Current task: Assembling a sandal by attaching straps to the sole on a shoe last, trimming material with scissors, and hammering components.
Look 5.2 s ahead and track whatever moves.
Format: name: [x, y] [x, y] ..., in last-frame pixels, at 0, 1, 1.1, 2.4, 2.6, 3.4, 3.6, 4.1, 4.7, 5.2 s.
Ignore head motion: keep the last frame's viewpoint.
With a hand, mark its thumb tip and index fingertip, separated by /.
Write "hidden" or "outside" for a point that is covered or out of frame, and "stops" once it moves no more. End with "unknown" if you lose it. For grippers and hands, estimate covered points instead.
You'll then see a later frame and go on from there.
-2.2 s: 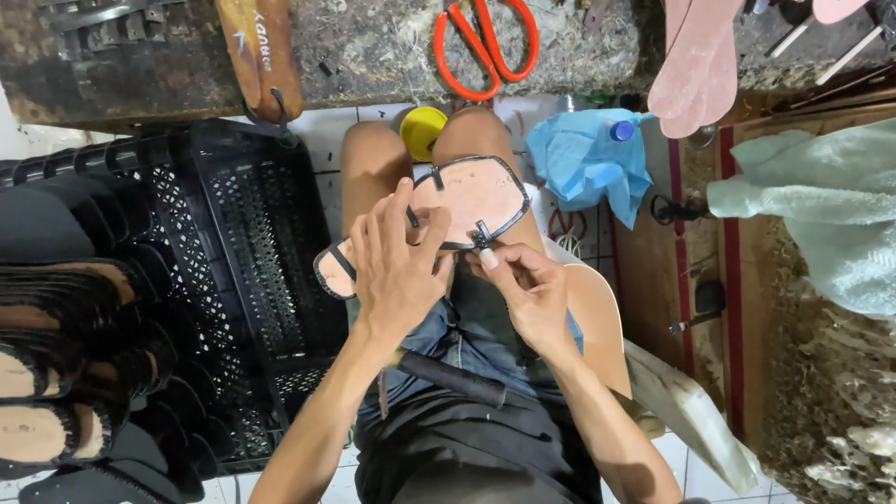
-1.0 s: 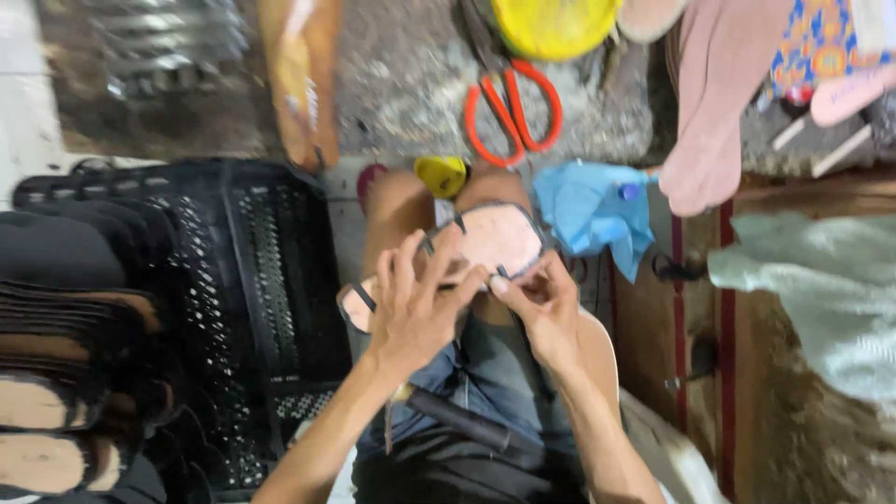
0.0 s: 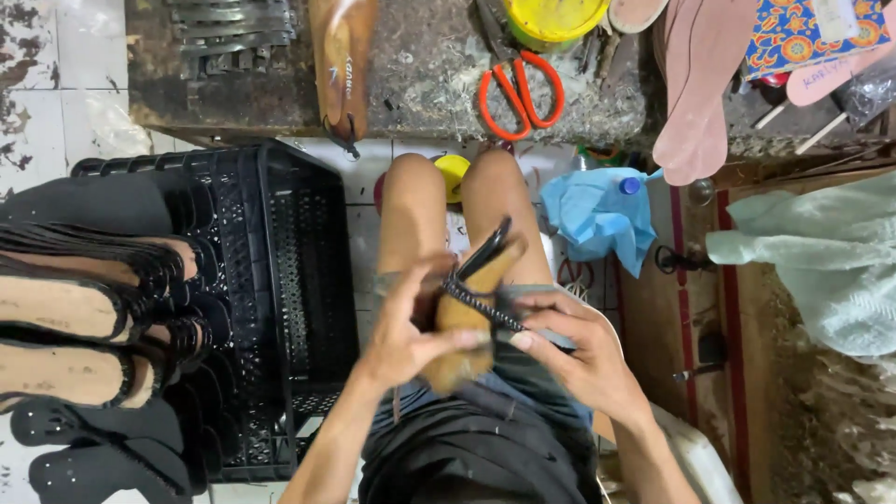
black-strapped sandal on wooden last: [472, 305] [443, 412] [433, 413] [420, 415] [422, 415] [415, 420] [412, 426] [421, 435] [496, 290] [464, 249]
left hand: [485, 343]/[457, 264] [420, 382]/[417, 338] [398, 390]/[407, 353] [373, 384]/[380, 339] [374, 389]/[380, 343] [370, 395]/[382, 345] [362, 400]/[375, 346] [374, 425]/[388, 361] [470, 374]/[450, 307] [425, 305]/[420, 231]
right hand: [515, 334]/[516, 337] [491, 397]/[495, 393] [481, 393]/[482, 391] [463, 384]/[459, 383] [470, 394]/[467, 391] [456, 390]/[449, 385] [453, 395]/[447, 390] [459, 427]/[406, 384] [497, 313]/[501, 280] [473, 288]/[481, 278]

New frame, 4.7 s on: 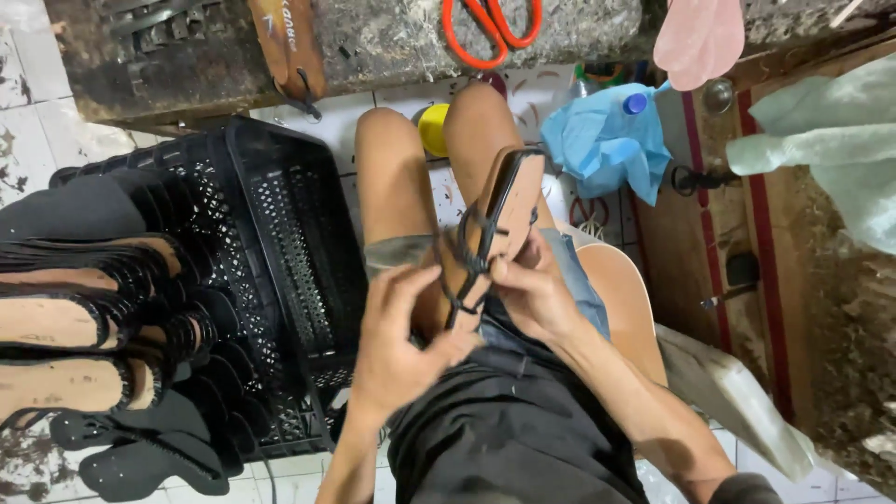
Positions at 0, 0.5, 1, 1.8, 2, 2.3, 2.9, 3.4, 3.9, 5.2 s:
black-strapped sandal on wooden last: [486, 241] [450, 201] [434, 179] [421, 172] [426, 178] [423, 175] [394, 180] [407, 177] [406, 175] [427, 161]
cobbler's hammer with black handle: [433, 288] [433, 288] [467, 277] [459, 170] [584, 225] [600, 234] [560, 266] [518, 208] [491, 222] [665, 283]
left hand: [469, 333]/[438, 266] [419, 268]/[399, 189] [416, 236]/[389, 177] [386, 215]/[380, 170] [393, 227]/[381, 180] [387, 211]/[376, 173] [353, 198]/[341, 183] [378, 225]/[352, 176] [368, 205]/[360, 172] [386, 181]/[389, 160]
right hand: [489, 265]/[491, 229] [464, 242]/[474, 230] [450, 305]/[465, 290] [458, 196]/[437, 162] [529, 221]/[518, 239] [548, 269]/[540, 235] [473, 308]/[453, 267] [537, 261]/[537, 255] [465, 249]/[463, 256] [628, 307]/[584, 272]

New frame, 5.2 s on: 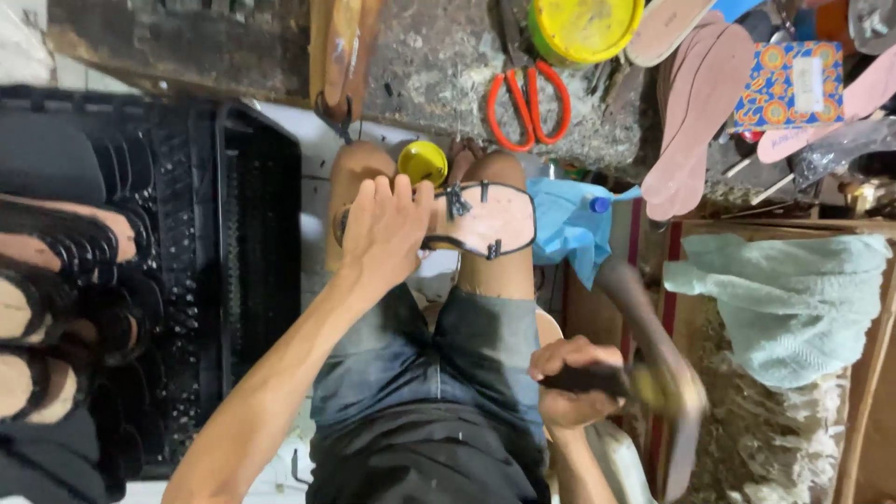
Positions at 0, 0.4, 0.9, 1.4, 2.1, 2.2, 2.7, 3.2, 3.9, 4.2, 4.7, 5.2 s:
black-strapped sandal on wooden last: [448, 218] [448, 219] [407, 284] [415, 300] [437, 287] [455, 295] [456, 246] [463, 241] [433, 233] [436, 233] [437, 232] [468, 235]
cobbler's hammer with black handle: [633, 384] [455, 354] [415, 393] stops
metal shank strip: hidden hidden hidden hidden hidden hidden hidden hidden hidden hidden outside [494, 269]
left hand: [401, 224]/[413, 207] [426, 262]/[424, 182] [374, 306]/[455, 271] [347, 301]/[470, 275] [465, 372]/[467, 326] [480, 379]/[482, 334] [452, 304]/[430, 197] [416, 259]/[456, 209] [280, 74]/[284, 71] outside outside [480, 268]/[477, 235]
right hand: [613, 404]/[573, 360] [468, 378]/[480, 367] [454, 406]/[449, 361] [462, 383]/[470, 353] [537, 354]/[528, 320] [547, 364]/[537, 312] [592, 302]/[567, 271] [511, 214]/[510, 205] [490, 217]/[486, 227] [489, 215]/[490, 219] [493, 218]/[492, 218] [520, 270]/[512, 266]

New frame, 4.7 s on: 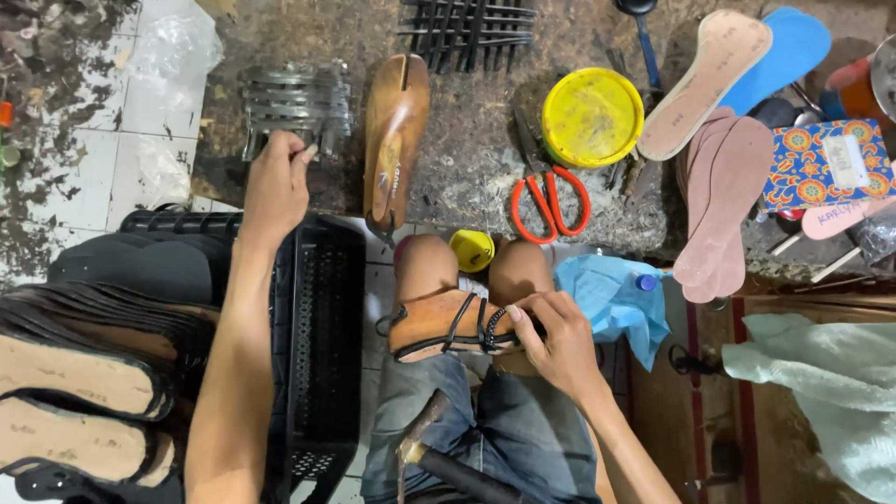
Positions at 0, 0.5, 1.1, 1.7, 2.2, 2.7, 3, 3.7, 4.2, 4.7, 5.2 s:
black-strapped sandal on wooden last: [462, 325] [483, 325] [483, 303] [482, 306] [486, 308] [489, 307] [485, 305] [487, 302] [487, 312] [471, 333] [476, 331]
cobbler's hammer with black handle: [451, 470] [451, 470] [451, 470] [451, 470] [451, 470] [500, 412] [538, 342] [543, 344] [449, 442] [460, 472] [460, 472]
metal shank strip: [301, 143] [508, 361] [471, 325] [465, 320] [470, 316] [468, 316] [452, 317] [452, 318] [471, 325] hidden hidden
pink sole insert: [725, 200] [725, 200] [725, 200] [725, 200] [725, 200] [725, 200] [725, 200] [725, 200] [725, 200] [732, 199] [637, 285]
left hand: [306, 152]/[300, 152] [493, 362]/[488, 332] [441, 352]/[429, 296] [450, 349]/[428, 298] [424, 323]/[425, 298] [422, 320]/[420, 306] [418, 322]/[411, 301] [424, 320]/[412, 301] [424, 331]/[413, 319] [438, 371]/[427, 351] [575, 412]/[572, 373]
right hand: [511, 312]/[512, 311] [535, 362]/[526, 358] [529, 326]/[522, 318] [509, 309]/[505, 303] [543, 334]/[541, 332] [457, 441]/[456, 394] [500, 373]/[518, 346] [503, 380]/[508, 382] [429, 472]/[467, 457] [667, 264]/[703, 263] [625, 402]/[625, 394]

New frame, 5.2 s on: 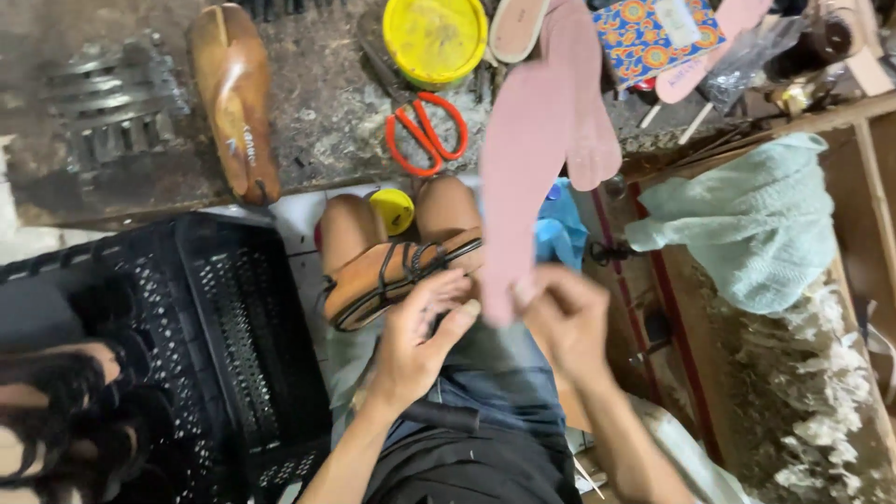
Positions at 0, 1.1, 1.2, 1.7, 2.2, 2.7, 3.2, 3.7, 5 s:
black-strapped sandal on wooden last: [399, 276] [399, 276] [399, 276] [399, 276] [399, 276] [392, 270] [384, 244] stops
metal shank strip: hidden [381, 308] [381, 308] [381, 308] [381, 308] [382, 276] hidden hidden hidden
pink sole insert: [518, 182] [391, 365] [398, 377] [406, 397] [386, 387] [430, 221] [380, 266] [377, 261] [380, 251]
left hand: [475, 311]/[466, 277] [403, 378]/[393, 343] [392, 390]/[378, 330] [387, 407]/[385, 348] [364, 382]/[352, 365] [358, 317]/[325, 273] [353, 302]/[314, 257] [353, 301]/[316, 256] [348, 282]/[334, 273]
right hand: [525, 289]/[522, 282] [425, 410]/[423, 374] [432, 408]/[435, 405] [434, 404]/[422, 413] [409, 430]/[408, 357] [425, 290]/[440, 237] [413, 272]/[400, 239] [411, 271]/[398, 236] [400, 221]/[401, 205]

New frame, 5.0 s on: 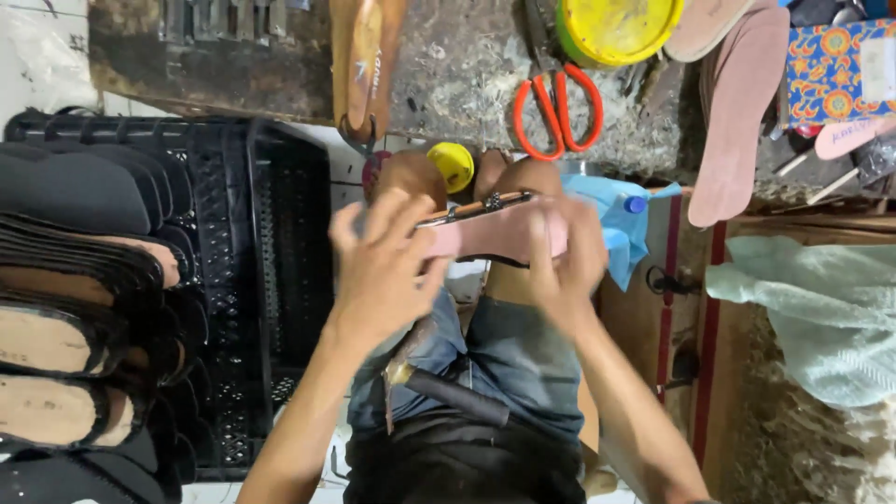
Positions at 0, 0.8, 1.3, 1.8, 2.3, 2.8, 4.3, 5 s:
black-strapped sandal on wooden last: [476, 217] [488, 230] [500, 224] [500, 223] [497, 225] [498, 260] [480, 247] [485, 233]
cobbler's hammer with black handle: [445, 392] [571, 269] [657, 345] [613, 276] [576, 300] [619, 317] [542, 272] [533, 340]
pink sole insert: [487, 235] [507, 238] [523, 228] [518, 227] [514, 226] [519, 279] [478, 241] [485, 228]
left hand: [444, 258]/[433, 244] [441, 247]/[465, 204] [451, 221]/[476, 192] [442, 237]/[474, 198] [447, 218]/[471, 194] [484, 296]/[490, 226] [481, 264]/[450, 228] [476, 259]/[443, 224]
right hand: [532, 216]/[541, 199] [551, 285]/[553, 292] [626, 347]/[601, 322] [593, 291]/[565, 315] [557, 318]/[565, 333] [598, 312]/[654, 288] [504, 256]/[512, 236] [503, 298]/[506, 293]

